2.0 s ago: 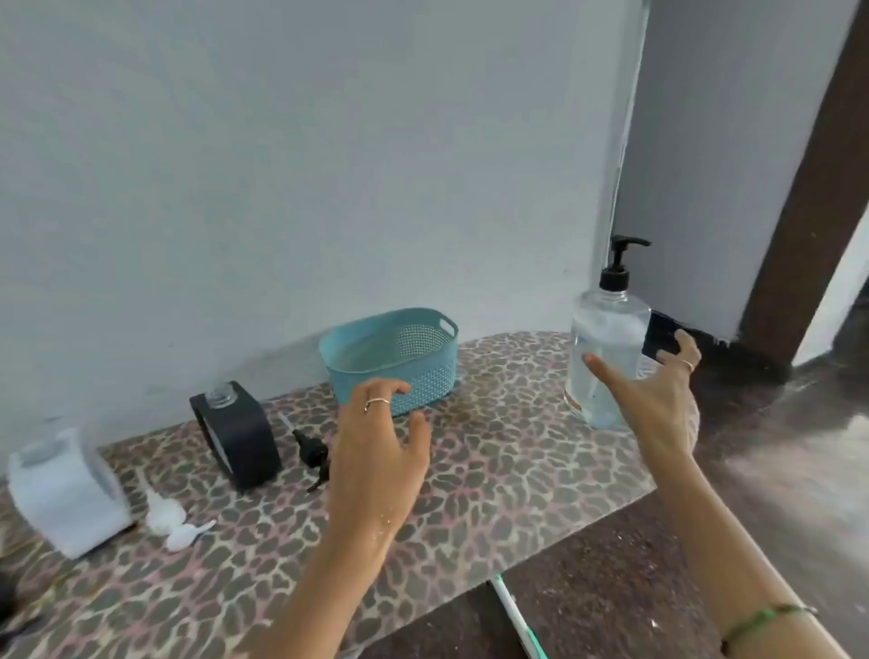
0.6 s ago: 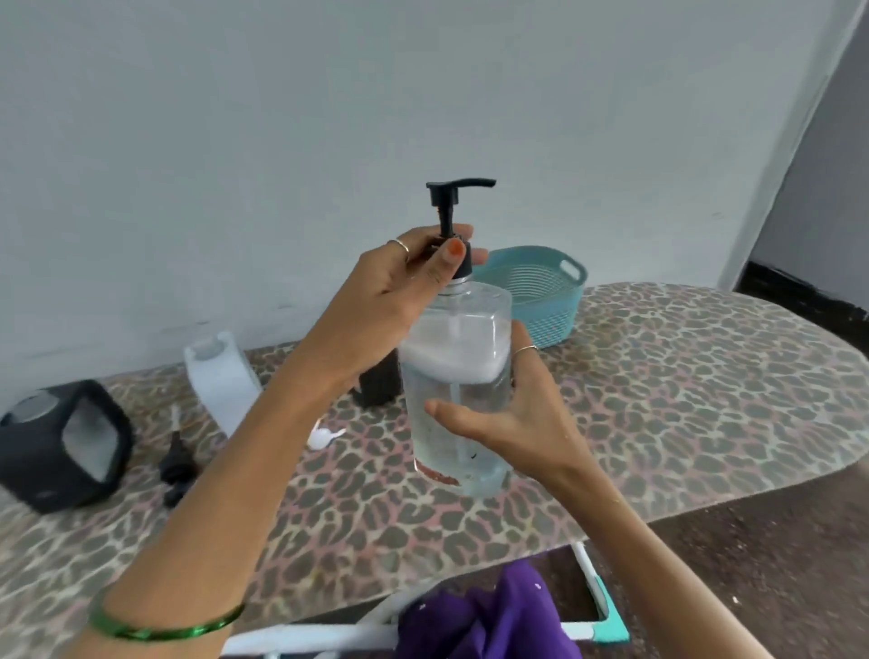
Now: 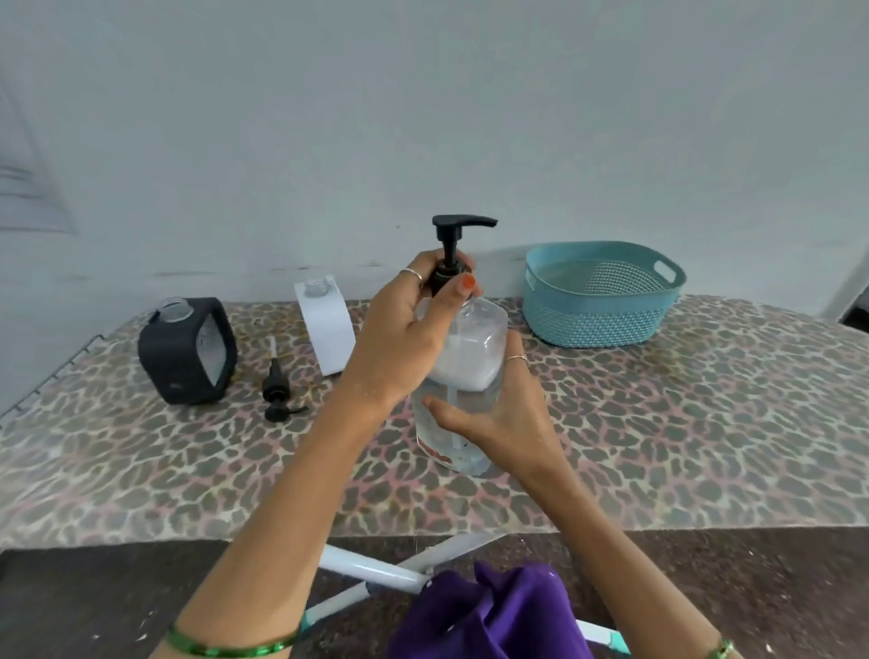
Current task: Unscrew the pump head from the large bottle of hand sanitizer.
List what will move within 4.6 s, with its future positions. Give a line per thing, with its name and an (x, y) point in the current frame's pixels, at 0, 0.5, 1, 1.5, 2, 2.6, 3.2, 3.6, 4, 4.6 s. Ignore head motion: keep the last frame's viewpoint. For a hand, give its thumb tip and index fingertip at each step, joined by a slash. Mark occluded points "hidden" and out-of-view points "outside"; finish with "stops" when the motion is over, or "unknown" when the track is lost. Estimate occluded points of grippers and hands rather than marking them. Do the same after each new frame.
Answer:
black pump head with long tube: (449, 265) (461, 278) (470, 270) (470, 267) (473, 274) (474, 277) (470, 267) (470, 269) (444, 175) (454, 56)
left hand: (474, 272)/(478, 268) (498, 277)/(466, 268) (478, 294)/(488, 258) (514, 280)/(485, 255) (478, 308)/(476, 258) (481, 306)/(486, 267) (510, 287)/(492, 257) (487, 299)/(478, 249) (474, 183)/(463, 168) (489, 55)/(475, 51)
right hand: (425, 401)/(469, 330) (419, 407)/(481, 336) (428, 402)/(482, 341) (425, 405)/(480, 340) (426, 407)/(458, 346) (425, 412)/(482, 341) (431, 407)/(476, 347) (427, 411)/(479, 347) stops

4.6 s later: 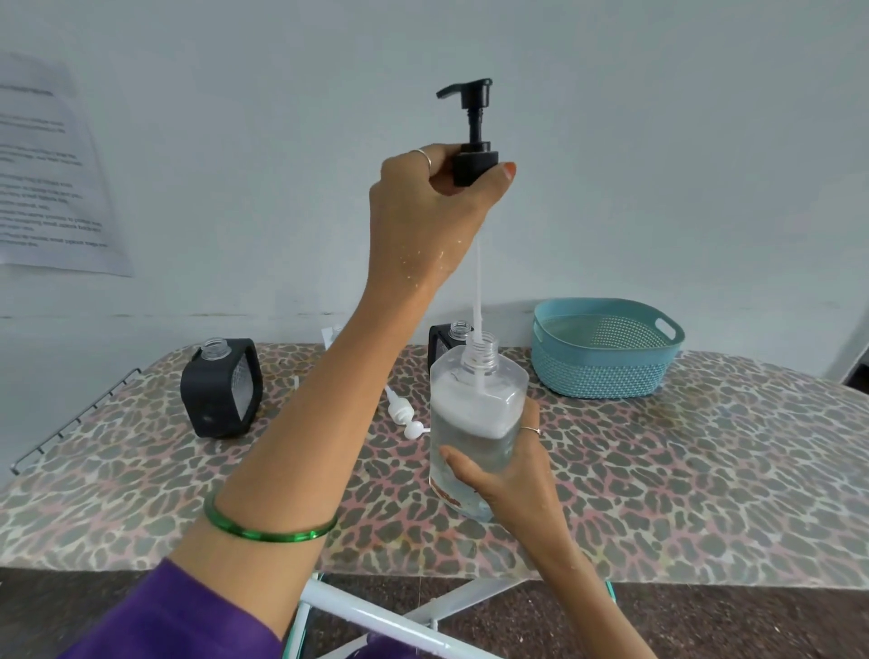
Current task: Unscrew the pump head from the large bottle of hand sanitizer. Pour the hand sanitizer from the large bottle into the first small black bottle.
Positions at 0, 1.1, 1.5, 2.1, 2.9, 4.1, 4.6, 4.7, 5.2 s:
large clear sanitizer bottle: (477, 429) (478, 427) (475, 427) (464, 427) (474, 427) (473, 426) (473, 426) (470, 426) (456, 410)
black pump head with long tube: (475, 163) (108, 272) (110, 405) (140, 435) (136, 443) stops
small black square bottle: (221, 389) (221, 389) (221, 389) (221, 389) (222, 379) (351, 459) stops
left hand: (503, 162)/(492, 158) (139, 248)/(145, 287) (145, 395)/(138, 423) (178, 421)/(140, 455) (249, 382)/(211, 381) (346, 476)/(331, 436) (362, 479)/(318, 428) (362, 479)/(313, 431) (359, 481)/(315, 450)
right hand: (443, 453)/(495, 394) (442, 456)/(494, 393) (438, 458)/(485, 395) (433, 463)/(486, 392) (436, 457)/(485, 400) (436, 452)/(490, 390) (437, 444)/(488, 375) (433, 443)/(485, 375) (434, 452)/(464, 372)

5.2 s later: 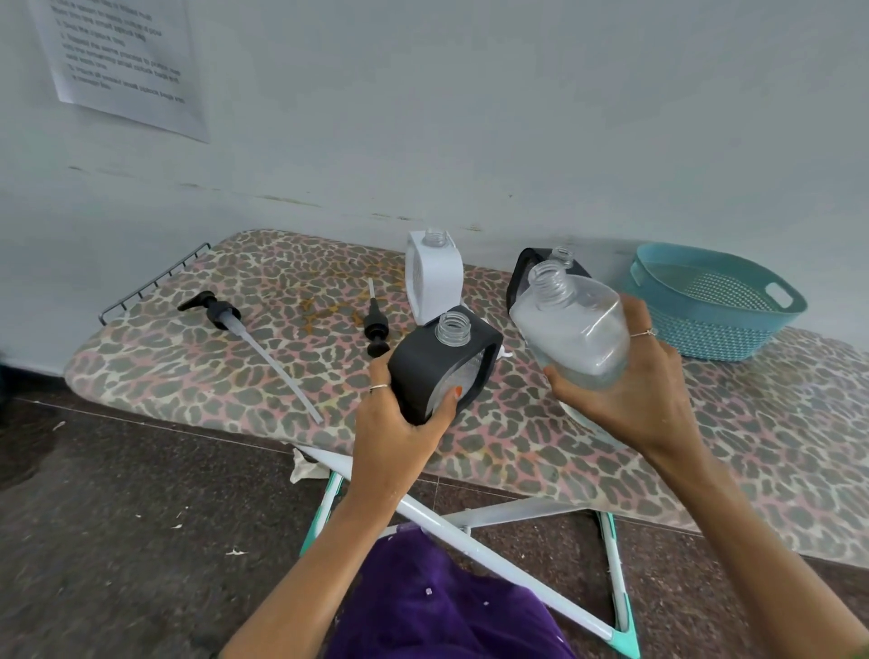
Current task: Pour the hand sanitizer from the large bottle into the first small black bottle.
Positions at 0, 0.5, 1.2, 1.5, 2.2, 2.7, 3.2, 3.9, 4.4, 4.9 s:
large clear sanitizer bottle: (576, 336) (559, 330) (551, 321) (548, 318) (546, 316) (545, 315) (546, 314) (547, 314) stops
right hand: (543, 374)/(592, 297) (550, 375)/(575, 295) (557, 369)/(566, 287) (557, 367)/(567, 283) (554, 361)/(562, 276) (554, 356)/(565, 272) (558, 353)/(564, 273) (561, 356)/(565, 271) stops

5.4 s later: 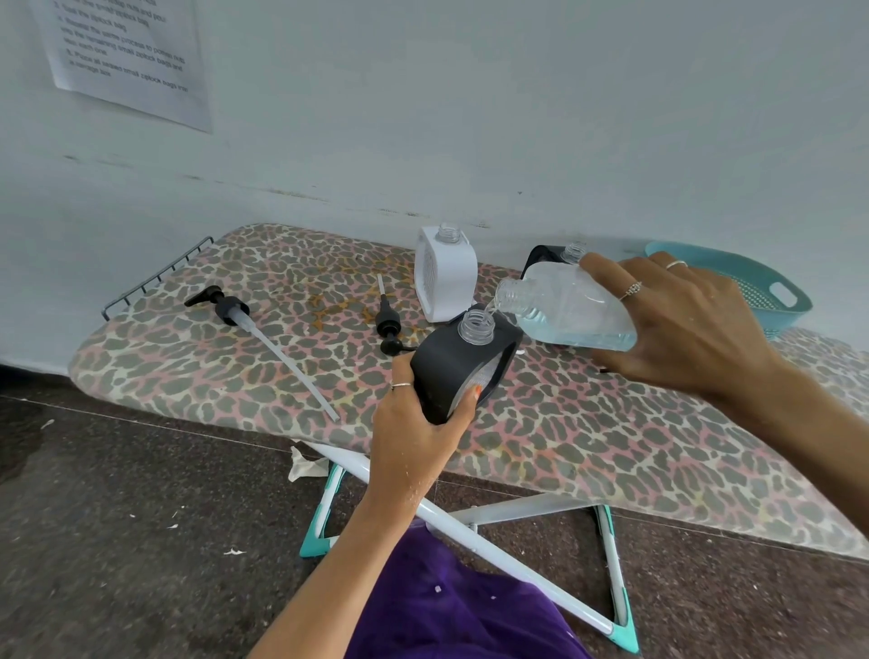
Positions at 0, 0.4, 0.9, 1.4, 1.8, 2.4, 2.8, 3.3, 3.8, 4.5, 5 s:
left hand: (474, 388)/(435, 359) (475, 388)/(435, 360) (475, 388)/(436, 359) (473, 388)/(435, 358) (490, 397)/(436, 355) (488, 401)/(444, 351) (484, 406)/(441, 352) (484, 404)/(443, 349) (490, 402)/(439, 347) (486, 405)/(440, 353) (492, 401)/(442, 357)

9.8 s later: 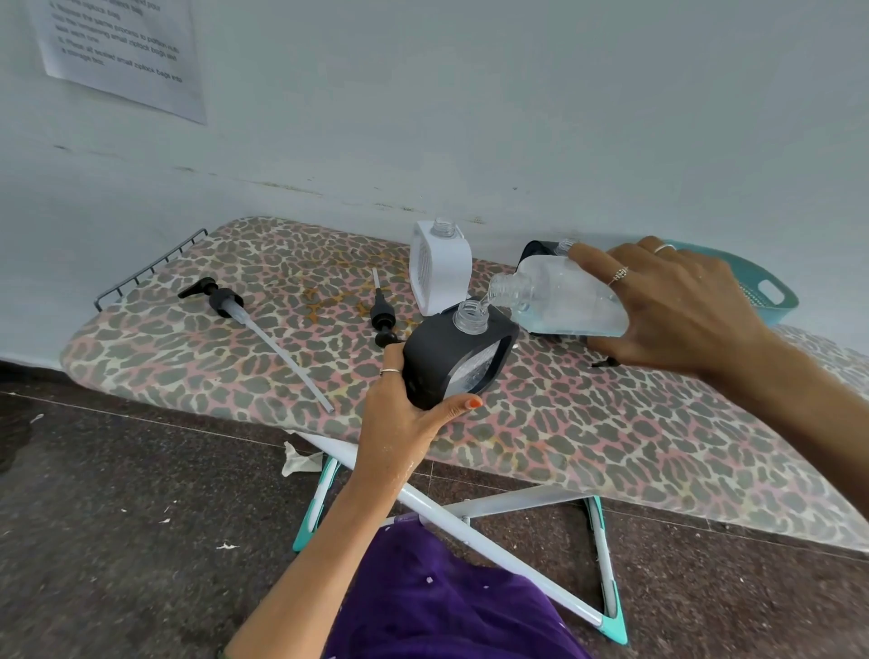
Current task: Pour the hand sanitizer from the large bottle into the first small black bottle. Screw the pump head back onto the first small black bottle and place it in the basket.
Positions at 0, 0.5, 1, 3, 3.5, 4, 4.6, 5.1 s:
large clear sanitizer bottle: (568, 296) (567, 297) (566, 296) (680, 349) (687, 342) stops
small black square bottle: (459, 355) (459, 355) (459, 353) (464, 356) (447, 346) (438, 344) (376, 368) (387, 358)
black pump head with short tube: (383, 315) (383, 315) (383, 315) (383, 315) (383, 315) (383, 315) (398, 266) (412, 221)
left hand: (484, 394)/(434, 344) (484, 391)/(435, 346) (482, 391)/(432, 343) (471, 376)/(434, 329) (454, 376)/(425, 321) (448, 366)/(411, 321) (381, 392)/(352, 349) (396, 379)/(360, 342)
right hand: (584, 333)/(580, 249) (582, 333)/(575, 251) (584, 333)/(575, 250) (639, 341)/(709, 326) (679, 323)/(749, 301) (658, 354)/(708, 307) (394, 319)/(361, 297) (407, 247)/(394, 209)

